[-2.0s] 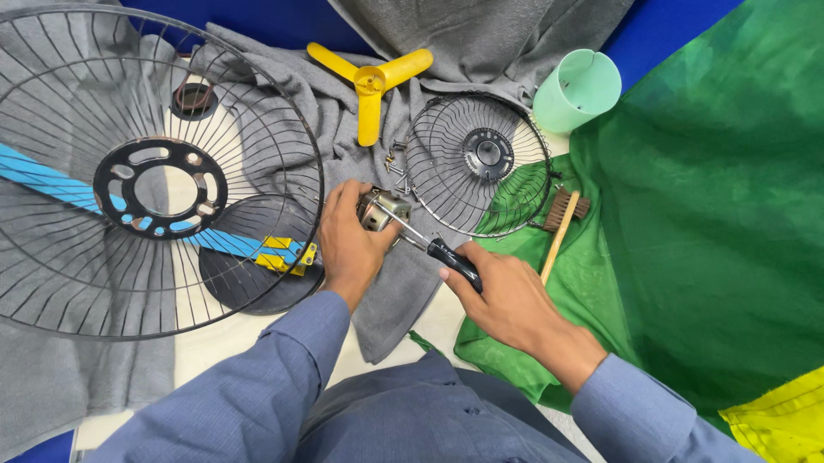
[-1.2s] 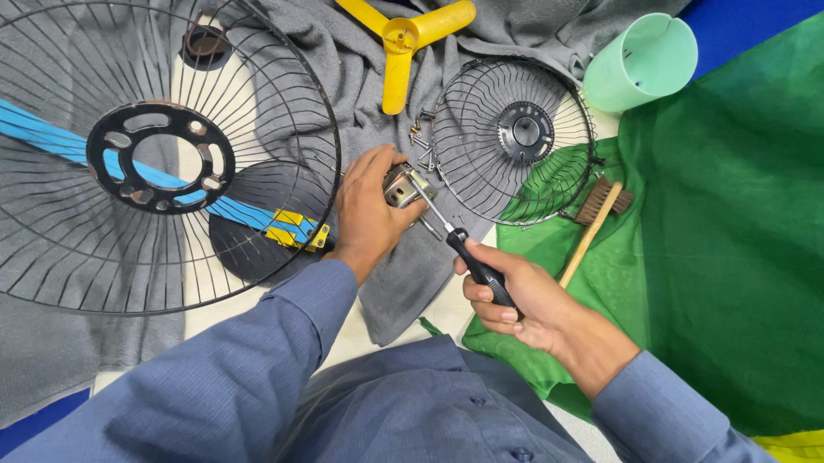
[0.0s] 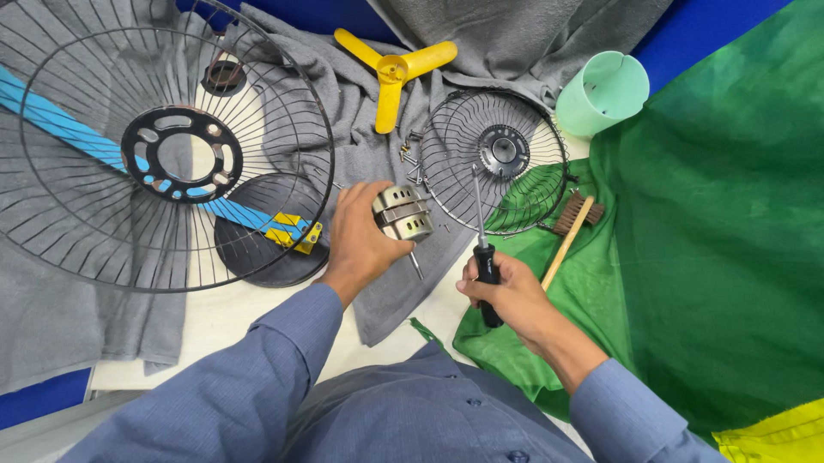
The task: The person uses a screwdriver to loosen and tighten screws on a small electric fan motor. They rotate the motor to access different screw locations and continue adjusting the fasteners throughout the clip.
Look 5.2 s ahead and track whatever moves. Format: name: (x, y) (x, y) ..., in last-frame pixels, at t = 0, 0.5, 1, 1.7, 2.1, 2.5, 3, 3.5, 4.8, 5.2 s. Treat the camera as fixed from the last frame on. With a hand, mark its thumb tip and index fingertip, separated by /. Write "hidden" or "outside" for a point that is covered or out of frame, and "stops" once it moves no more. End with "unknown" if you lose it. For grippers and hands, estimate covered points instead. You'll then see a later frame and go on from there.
small metal fan motor: (402, 213) (412, 224) (418, 213) (392, 184) (378, 174) (375, 179) (367, 184) (376, 193) (376, 189) (390, 200)
black-handled screwdriver: (484, 253) (440, 212) (452, 211) (446, 218) (439, 182) (414, 170) (429, 173) (444, 206) (435, 201) (443, 207)
left hand: (409, 244)/(389, 190) (422, 254)/(406, 182) (398, 242)/(375, 169) (388, 179)/(391, 194) (367, 178)/(377, 181) (375, 184)/(354, 187) (366, 188)/(357, 193) (381, 202)/(354, 204) (385, 200)/(366, 205) (404, 184)/(362, 223)
right hand: (456, 284)/(468, 277) (411, 259)/(434, 187) (426, 248)/(441, 178) (437, 231)/(455, 176) (423, 193)/(426, 192) (403, 183)/(416, 169) (415, 176)/(423, 177) (412, 225)/(417, 229) (404, 214)/(411, 220) (416, 213)/(416, 222)

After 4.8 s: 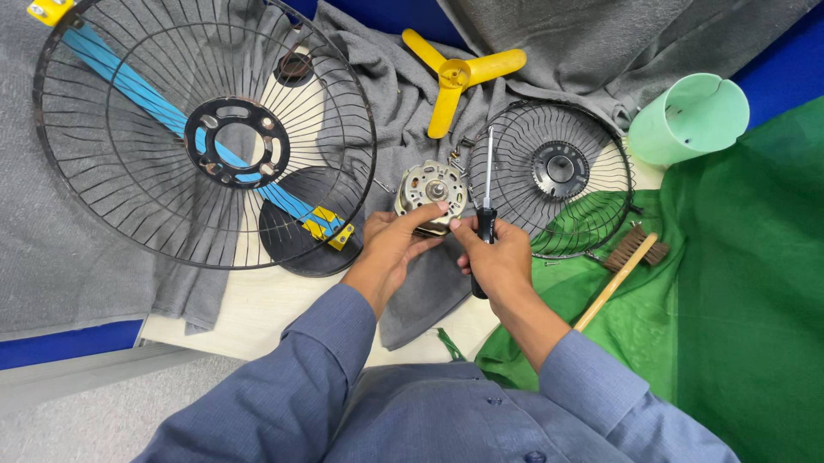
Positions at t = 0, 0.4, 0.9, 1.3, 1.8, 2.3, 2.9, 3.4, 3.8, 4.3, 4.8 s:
small metal fan motor: (431, 197) (442, 209) (434, 220) (433, 214) (428, 207) (428, 202) (426, 201) (434, 212) (437, 221) stops
black-handled screwdriver: (487, 216) (493, 223) (476, 197) (472, 193) (482, 188) (451, 181) (455, 177) (502, 213) (482, 219) (475, 221) (472, 220)
left hand: (438, 208)/(419, 211) (459, 196)/(412, 227) (423, 184)/(421, 223) (424, 188)/(422, 165) (440, 224)/(439, 191) (440, 211)/(438, 182) (441, 211)/(434, 183) (446, 219)/(452, 190) (448, 225)/(452, 202) (439, 218)/(448, 201) (442, 219)/(450, 199)
right hand: (454, 224)/(460, 231) (465, 225)/(464, 234) (451, 203)/(453, 211) (447, 201)/(447, 206) (471, 200)/(477, 189) (456, 196)/(462, 190) (457, 189)/(464, 184) (471, 222)/(472, 222) (458, 231)/(458, 228) (456, 233)/(455, 227) (453, 228)/(456, 220)

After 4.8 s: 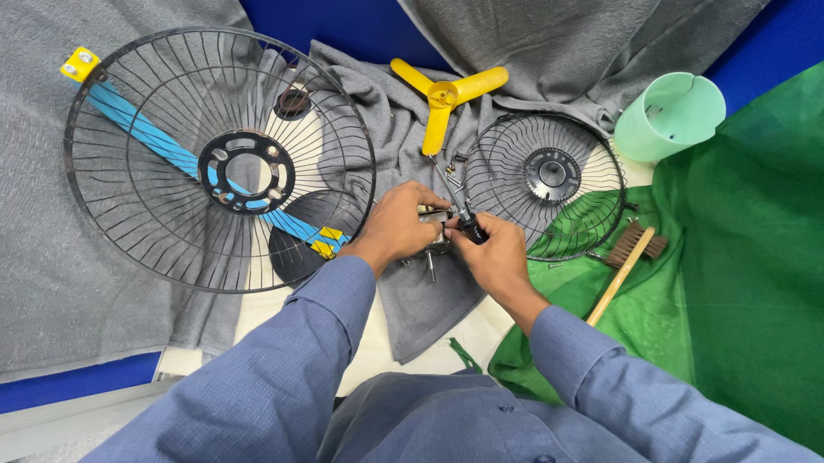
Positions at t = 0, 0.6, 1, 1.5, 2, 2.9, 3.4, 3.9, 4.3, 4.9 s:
small metal fan motor: (434, 229) (432, 229) (435, 229) (454, 227) (455, 221) (452, 216) (448, 218) (450, 218) (452, 216) (436, 211)
black-handled screwdriver: (467, 224) (462, 225) (461, 229) (462, 243) (474, 242) (472, 236) (467, 240) (479, 239) (493, 237) (469, 243)
left hand: (438, 226)/(445, 206) (440, 250)/(439, 213) (439, 244)/(449, 202) (449, 250)/(478, 197) (453, 243)/(457, 214) (444, 242)/(436, 193) (444, 265)/(443, 247) (449, 262)/(450, 244) (457, 256)/(450, 240) (440, 242)/(423, 228)
right hand: (450, 233)/(453, 226) (451, 231)/(454, 223) (452, 240)/(458, 225) (449, 249)/(467, 249) (459, 245)/(482, 229) (452, 240)/(472, 242) (446, 241)/(470, 245) (454, 241)/(473, 248) (474, 234)/(484, 227) (450, 253)/(450, 239)

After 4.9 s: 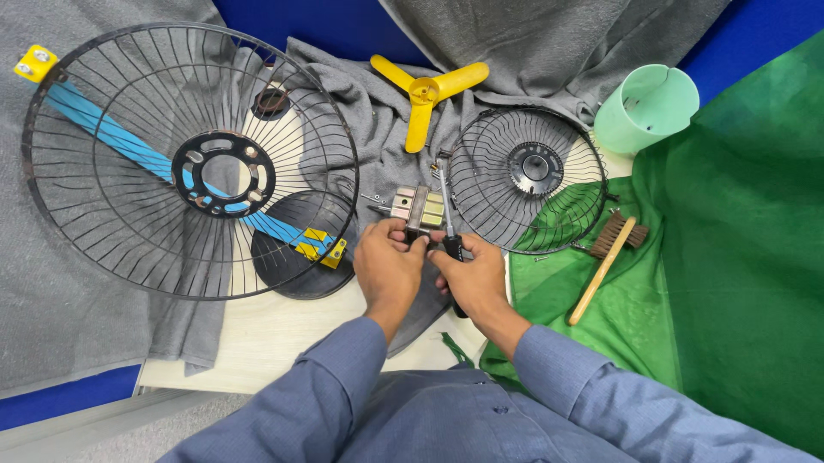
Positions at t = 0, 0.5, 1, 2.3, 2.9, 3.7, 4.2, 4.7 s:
black-handled screwdriver: (452, 242) (469, 237) (483, 278) (475, 282) (478, 275) stops
left hand: (423, 241)/(405, 228) (412, 226)/(398, 213) (411, 227)/(394, 217) stops
right hand: (432, 253)/(432, 238) (450, 247)/(449, 223) (484, 301)/(478, 274) (476, 302)/(475, 280) (491, 310)/(486, 268) (494, 307)/(490, 280) stops

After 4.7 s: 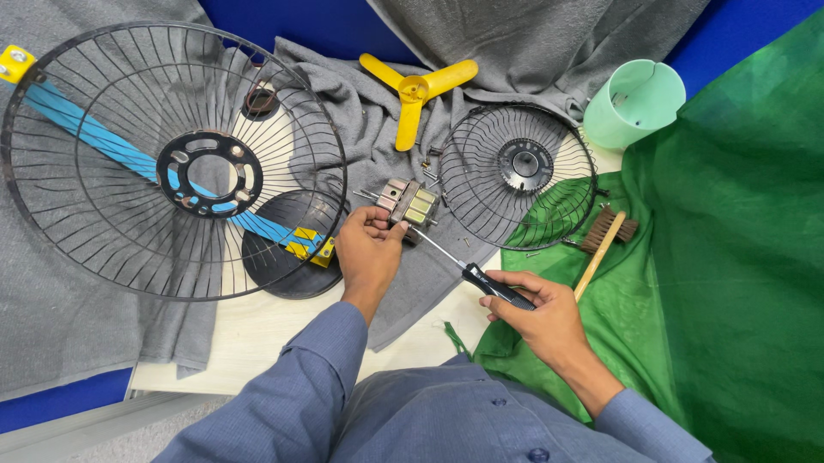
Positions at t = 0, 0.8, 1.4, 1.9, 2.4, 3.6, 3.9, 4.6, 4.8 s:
black-handled screwdriver: (471, 273) (477, 262) (481, 264) stops
right hand: (488, 305)/(486, 276) (516, 277)/(509, 272) (517, 276)/(511, 284) (516, 289)/(521, 271) (523, 280)/(532, 263) (520, 286)/(533, 269) (524, 285)/(526, 271) (526, 274)/(524, 295) (523, 284)/(532, 275)

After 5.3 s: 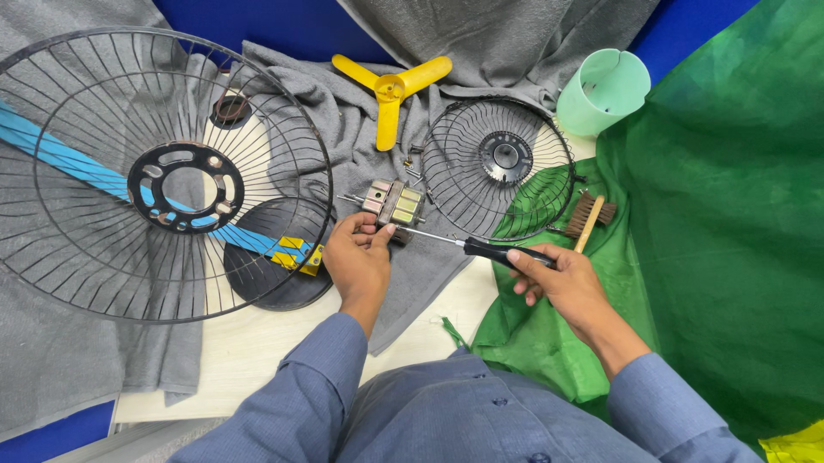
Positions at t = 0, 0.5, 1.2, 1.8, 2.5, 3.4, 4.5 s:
right hand: (513, 257)/(512, 262) (506, 267)/(508, 263) (503, 269)/(503, 268) (499, 277)/(502, 266) (499, 273)/(501, 263) (512, 251)/(501, 278) (512, 247)/(502, 281)

